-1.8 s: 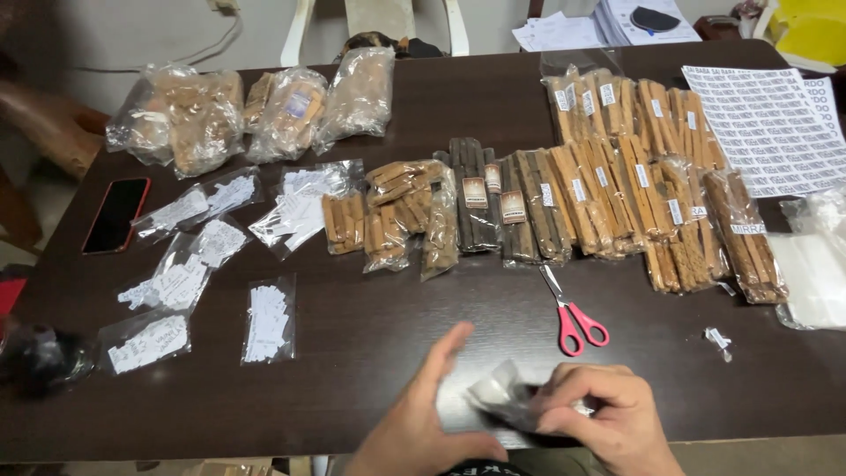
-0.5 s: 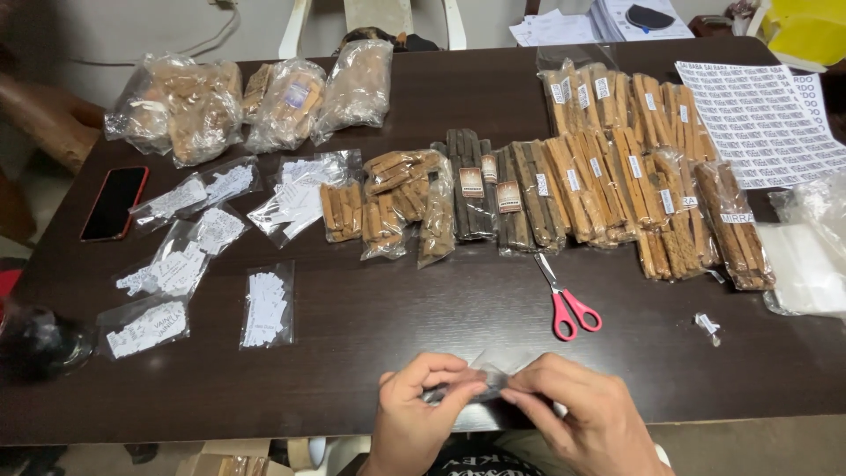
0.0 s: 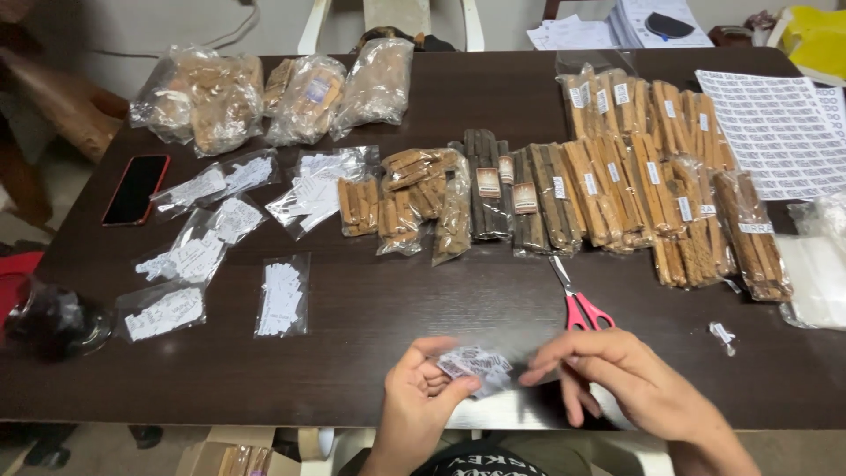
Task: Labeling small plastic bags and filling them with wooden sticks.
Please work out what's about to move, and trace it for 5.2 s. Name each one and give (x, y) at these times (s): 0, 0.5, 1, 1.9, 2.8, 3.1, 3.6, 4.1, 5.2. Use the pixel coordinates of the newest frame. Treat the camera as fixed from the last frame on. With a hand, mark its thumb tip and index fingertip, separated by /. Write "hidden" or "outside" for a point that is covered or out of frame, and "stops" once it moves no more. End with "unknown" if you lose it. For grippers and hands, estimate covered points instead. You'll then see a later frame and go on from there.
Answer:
clear bag of Musk Hindu labels: (476, 369) (485, 361) (513, 354) (503, 350) (484, 363) (477, 362) (472, 351) (454, 357) (441, 379)
small bag of short wooden sticks: (360, 206) (360, 206) (350, 189) (344, 204) (334, 235) stops
longer bag of short wooden sticks: (399, 222) (399, 222) (393, 221) (377, 241) stops
white Musk Hindu paper label: hidden hidden hidden hidden hidden hidden hidden (496, 303) (466, 291)
left hand: (481, 385)/(461, 347) (469, 363)/(470, 347) (411, 260)/(399, 218) (376, 210)/(372, 175) (478, 378)/(474, 369) (470, 378)/(472, 366) (473, 374)/(465, 356) (454, 363)/(442, 371) (440, 390)/(432, 391)
right hand: (567, 356)/(529, 365) (531, 356)/(519, 357) (559, 362)/(550, 365) (559, 361)/(542, 360) (516, 357)/(505, 360) (497, 357)/(486, 342) (488, 326)/(478, 336) (503, 310)/(505, 309) (478, 353)/(466, 308)

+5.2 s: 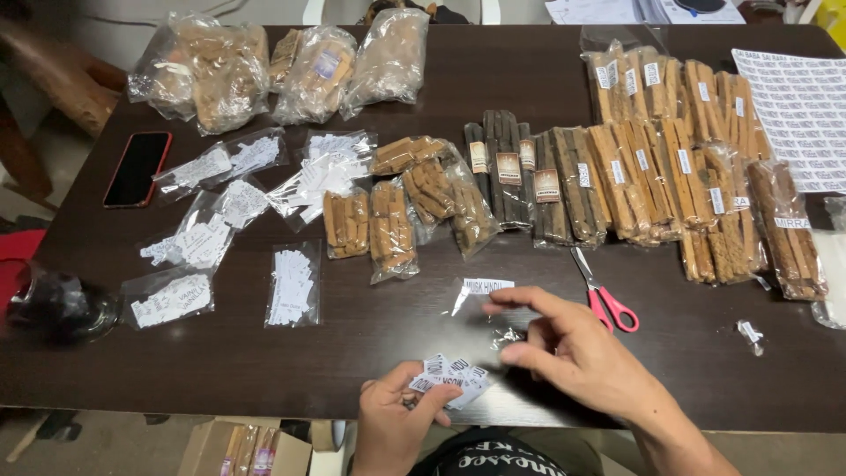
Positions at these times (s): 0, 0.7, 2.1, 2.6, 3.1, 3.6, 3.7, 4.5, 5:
clear bag of Musk Hindu labels: (456, 376) (457, 378) (462, 372) (462, 372) (458, 373) (453, 371) (453, 369) (461, 365) (463, 392)
white Musk Hindu paper label: hidden hidden hidden hidden (492, 347) (525, 302) stops
left hand: (456, 387)/(447, 388) (459, 391)/(447, 382) (463, 388)/(445, 371) (462, 388)/(444, 367) (462, 388)/(441, 367) (451, 382)/(432, 364) (452, 382)/(434, 364) (458, 385)/(438, 362) (459, 385)/(451, 382)
right hand: (500, 356)/(487, 306) (498, 353)/(497, 298) (489, 391)/(470, 370) (491, 387)/(473, 363) (496, 377)/(480, 360) (548, 301)/(538, 294) (530, 330)/(517, 306) (504, 374)/(483, 365) (517, 350)/(495, 341)

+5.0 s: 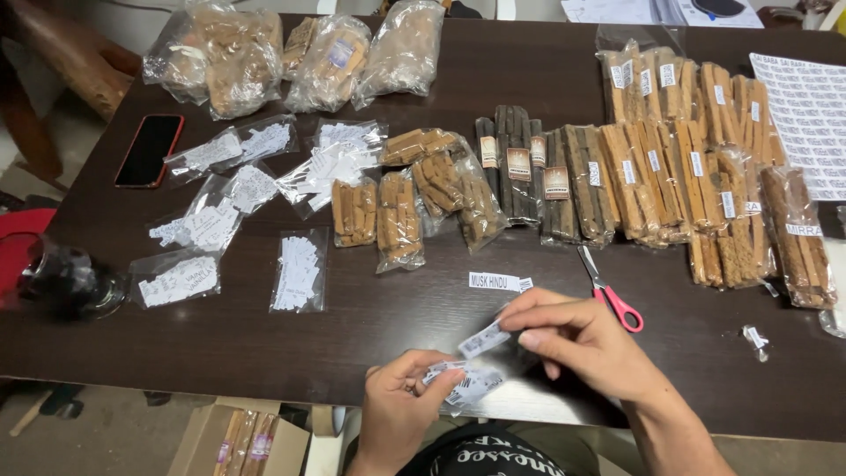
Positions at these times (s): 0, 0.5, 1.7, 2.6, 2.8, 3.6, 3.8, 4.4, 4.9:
clear bag of Musk Hindu labels: (465, 379) (385, 338) (400, 314) stops
white Musk Hindu paper label: (484, 340) (589, 309) (599, 373) (582, 350) (573, 342) (547, 300) (569, 302) (543, 291) (543, 291)
white Musk Hindu paper label: hidden hidden (501, 307) (501, 307) (501, 307) (510, 288) (505, 313) (493, 325) (493, 325)
left hand: (461, 373)/(453, 371) (378, 340)/(352, 311) (490, 280)/(488, 243) (487, 248)/(503, 250) (539, 282)/(536, 265) (516, 301)/(505, 291) (512, 303)/(504, 306) (431, 302)/(416, 306) (371, 294)/(382, 236)
right hand: (522, 340)/(500, 330) (611, 311)/(619, 306) (622, 365)/(637, 363) (611, 345)/(614, 317) (592, 321)/(596, 303) (573, 294)/(571, 277) (589, 307)/(574, 310) (607, 323)/(584, 317) (534, 384)/(519, 370)

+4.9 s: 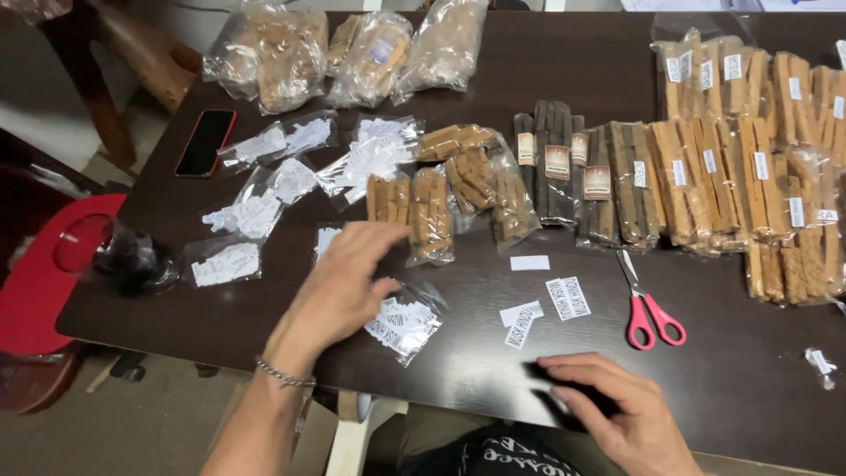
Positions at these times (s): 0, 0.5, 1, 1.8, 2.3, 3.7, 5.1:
clear bag of Musk Hindu labels: (403, 324) (396, 324) (396, 320) (389, 328) (383, 330) (319, 252) (319, 252)
roll of clear tape: (353, 405) hidden hidden hidden hidden (355, 411) (307, 434)
left hand: (400, 288)/(412, 232) (387, 312)/(398, 289) (400, 350)/(380, 341) (382, 362)/(381, 339) (365, 360)/(369, 354) (377, 415)/(338, 385) (281, 422)/(278, 418)
right hand: (560, 391)/(545, 376) (530, 389)/(515, 379) (510, 380)/(497, 369) (406, 391)/(388, 306) (416, 406)/(395, 318) outside/(430, 451) (378, 429)/(363, 351)

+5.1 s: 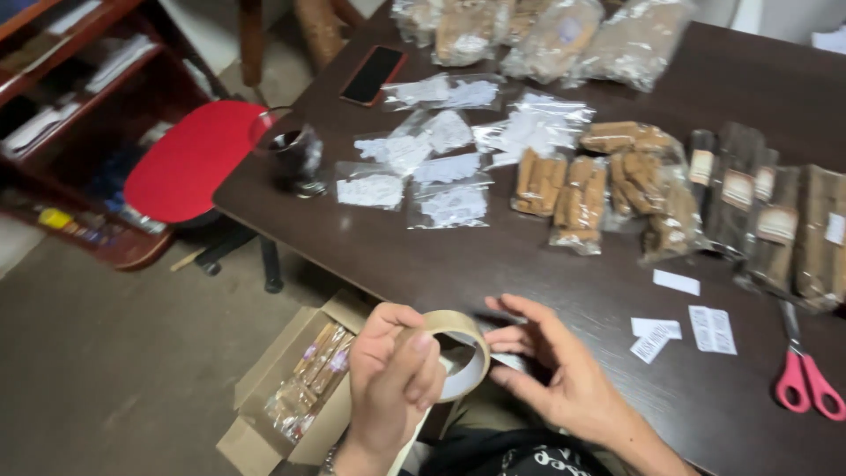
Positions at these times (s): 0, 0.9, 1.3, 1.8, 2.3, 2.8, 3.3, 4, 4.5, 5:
roll of clear tape: (449, 356) (569, 371) (642, 393) (678, 390) (667, 403) (678, 412) (696, 427) (747, 414) (566, 311) (479, 278)
left hand: (429, 337)/(422, 333) (528, 324)/(529, 332) (598, 337)/(597, 354) (630, 336)/(636, 351) (630, 346)/(632, 358) (637, 354)/(640, 366) (683, 410)/(661, 369) (787, 473)/(799, 471) (539, 299)/(556, 272) (437, 253)/(432, 245)
right hand: (497, 379)/(502, 302) (618, 399)/(614, 376) (691, 432)/(682, 414) (719, 424)/(715, 419) (772, 441)/(784, 399) (731, 437)/(722, 415) (748, 453)/(731, 441) (788, 458)/(757, 458) outside outside

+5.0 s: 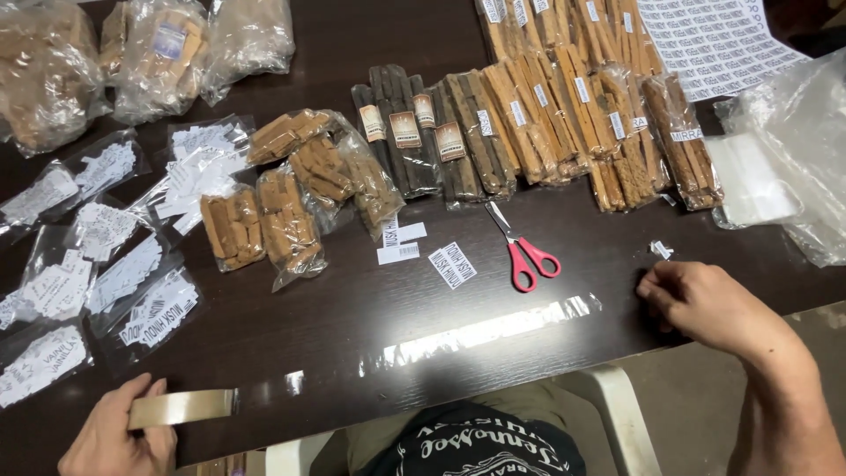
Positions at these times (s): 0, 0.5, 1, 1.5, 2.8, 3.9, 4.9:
white Musk Hindu paper label: (460, 262) (460, 262) (460, 262) (451, 249) (539, 292) (544, 300) (562, 307)
roll of clear tape: (182, 407) (166, 413) (164, 414) (167, 408) hidden hidden hidden
left hand: (160, 382)/(149, 378) (143, 395)/(125, 375) (156, 399)/(87, 379) unknown
right hand: (641, 288)/(650, 310) (630, 318)/(630, 287) (655, 316)/(665, 287) (483, 275)/(457, 261) (648, 347)/(659, 328) (649, 343)/(652, 327) (569, 369)/(595, 295)

